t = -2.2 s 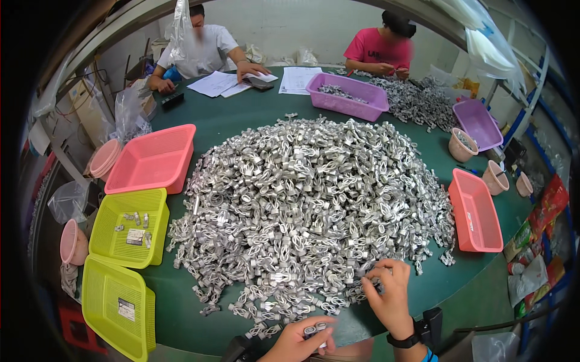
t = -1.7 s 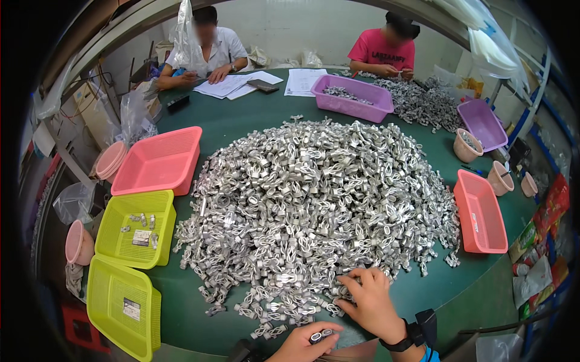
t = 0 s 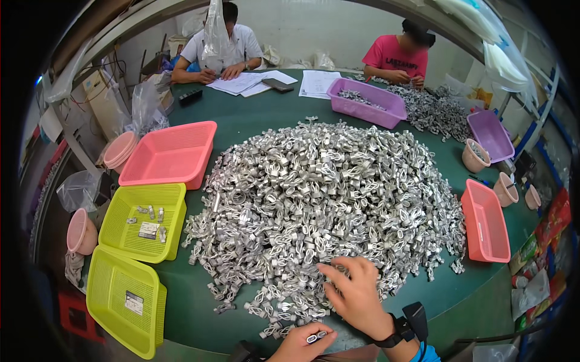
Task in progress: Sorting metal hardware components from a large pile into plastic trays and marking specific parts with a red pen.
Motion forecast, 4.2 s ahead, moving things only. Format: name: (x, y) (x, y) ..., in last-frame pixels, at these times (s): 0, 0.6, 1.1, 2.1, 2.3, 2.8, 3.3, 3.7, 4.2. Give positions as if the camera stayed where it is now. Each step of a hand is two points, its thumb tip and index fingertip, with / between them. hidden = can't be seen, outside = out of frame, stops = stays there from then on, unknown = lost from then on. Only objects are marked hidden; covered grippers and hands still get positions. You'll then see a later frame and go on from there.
silver metal looped part: (312, 338) (300, 334) (320, 328) hidden hidden hidden (189, 182) (187, 184) (184, 165)
silver metal looped part: (322, 335) (306, 327) (308, 331) hidden hidden hidden hidden hidden hidden
left hand: (334, 334)/(333, 336) (322, 334)/(320, 321) (311, 343)/(310, 324) (229, 329)/(225, 324) stops
right hand: (331, 288)/(328, 274) (337, 305)/(337, 296) (336, 308)/(316, 312) (189, 184)/(190, 179) (195, 187)/(196, 183) (184, 172)/(183, 171) (193, 180)/(194, 177) (190, 185)/(184, 179) (188, 164)/(189, 158)

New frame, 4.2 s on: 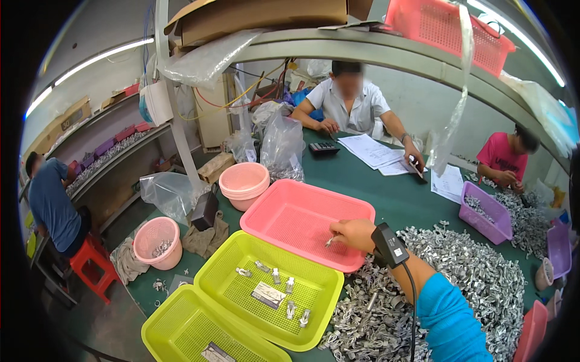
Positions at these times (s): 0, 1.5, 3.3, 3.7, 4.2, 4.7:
silver metal looped part: (331, 241) (317, 241) stops
right hand: (335, 241)/(336, 234) outside outside outside/(410, 353) outside outside

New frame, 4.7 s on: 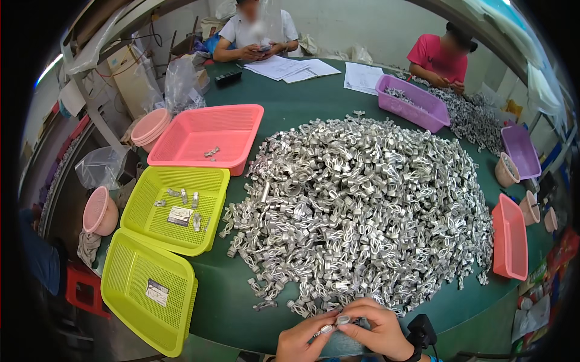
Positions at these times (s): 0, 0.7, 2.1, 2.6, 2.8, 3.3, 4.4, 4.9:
silver metal looped part: (324, 330) (329, 320) (335, 325) (336, 324) (334, 324) (331, 325) (316, 329) (317, 332)
silver metal looped part: (344, 320) hidden hidden hidden hidden hidden (353, 311) (345, 317)
left hand: (330, 329)/(330, 318) (318, 324)/(327, 304) (327, 332)/(326, 310) unknown
right hand: (343, 326)/(341, 314) (337, 336)/(342, 317) (345, 337)/(350, 324) (347, 335)/(353, 319) (345, 334)/(351, 317) (342, 339)/(347, 324) (358, 305)/(350, 300) (358, 310)/(346, 302)

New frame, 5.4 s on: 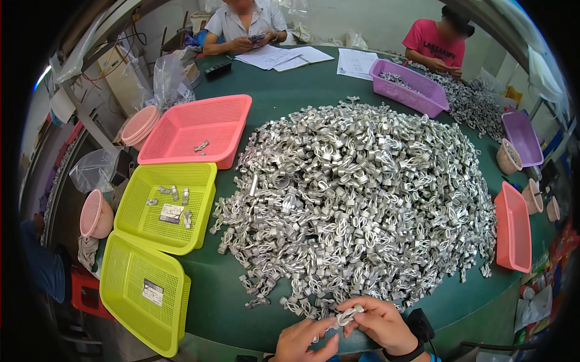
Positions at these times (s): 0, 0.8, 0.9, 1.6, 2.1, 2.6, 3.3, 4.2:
silver metal looped part: (315, 338) (314, 343) (314, 344) (307, 330) (304, 324) (305, 324) (296, 326) (312, 331)
silver metal looped part: (348, 316) (336, 327) (334, 329) (336, 321) (330, 328) (328, 324) (302, 324) (319, 328)
left hand: (335, 335)/(333, 322) (339, 336)/(333, 322) (340, 336)/(334, 324) (323, 325)/(323, 312) (319, 322)/(325, 308) (318, 323)/(320, 306) (317, 322)/(314, 317) (331, 327)/(335, 318)
right hand: (355, 315)/(340, 309) (344, 322)/(332, 310) (342, 324)/(327, 313) (349, 330)/(341, 312) (340, 340)/(337, 329) (339, 337)/(341, 318) (360, 302)/(361, 291) (350, 310)/(337, 305)

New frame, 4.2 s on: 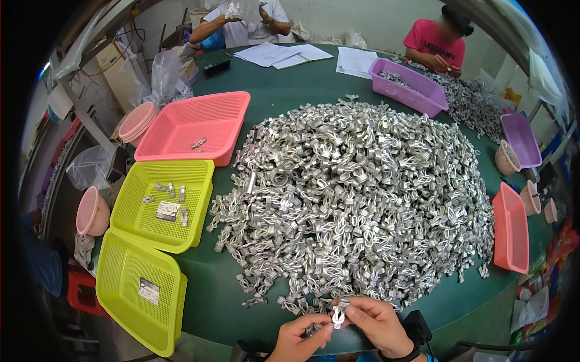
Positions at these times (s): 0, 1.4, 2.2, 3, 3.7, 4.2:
silver metal looped part: (339, 314) (374, 313) (511, 233) stops
silver metal looped part: hidden hidden hidden (440, 273) (346, 325) (351, 326)
left hand: (329, 327)/(333, 318) (295, 310)/(301, 309) (316, 313)/(321, 314) (318, 315)/(323, 314) (331, 321)/(338, 313) (344, 331)/(349, 318)
right hand: (348, 310)/(336, 305) (397, 305)/(397, 294) (442, 258)/(443, 249) (437, 274)/(443, 268) (366, 327)/(355, 318) (365, 325)/(355, 318)

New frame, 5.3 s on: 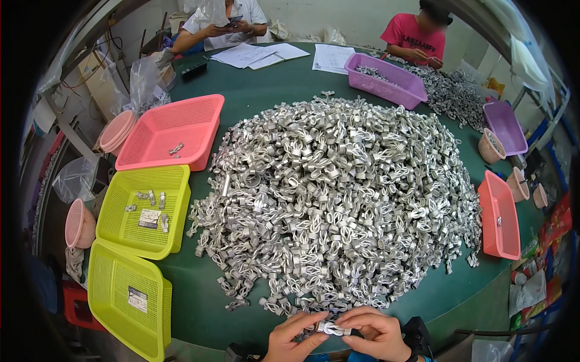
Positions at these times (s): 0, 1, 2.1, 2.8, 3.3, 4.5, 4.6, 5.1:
silver metal looped part: hidden (301, 336) (284, 327) (287, 326) (289, 326) (292, 309) (235, 276) (105, 233)
silver metal looped part: hidden hidden (287, 325) (290, 324) (293, 324) (303, 305) (243, 273) (118, 233)
silver metal looped part: (333, 329) (334, 324) (290, 329) (292, 328) (295, 328) (296, 302) (236, 268) (125, 199)
left hand: (324, 333)/(324, 316) (323, 332)/(322, 321) (304, 321)/(303, 317) (306, 320)/(307, 316) (309, 319)/(309, 315) (266, 356)/(265, 345) (230, 352)/(225, 345) (244, 317)/(237, 302)
right hand: (349, 338)/(344, 325) (346, 331)/(350, 315) (347, 306)/(345, 298) (382, 259)/(389, 245) (378, 277)/(380, 269) (291, 294)/(276, 294) (221, 260)/(209, 264) (294, 285)/(288, 274)

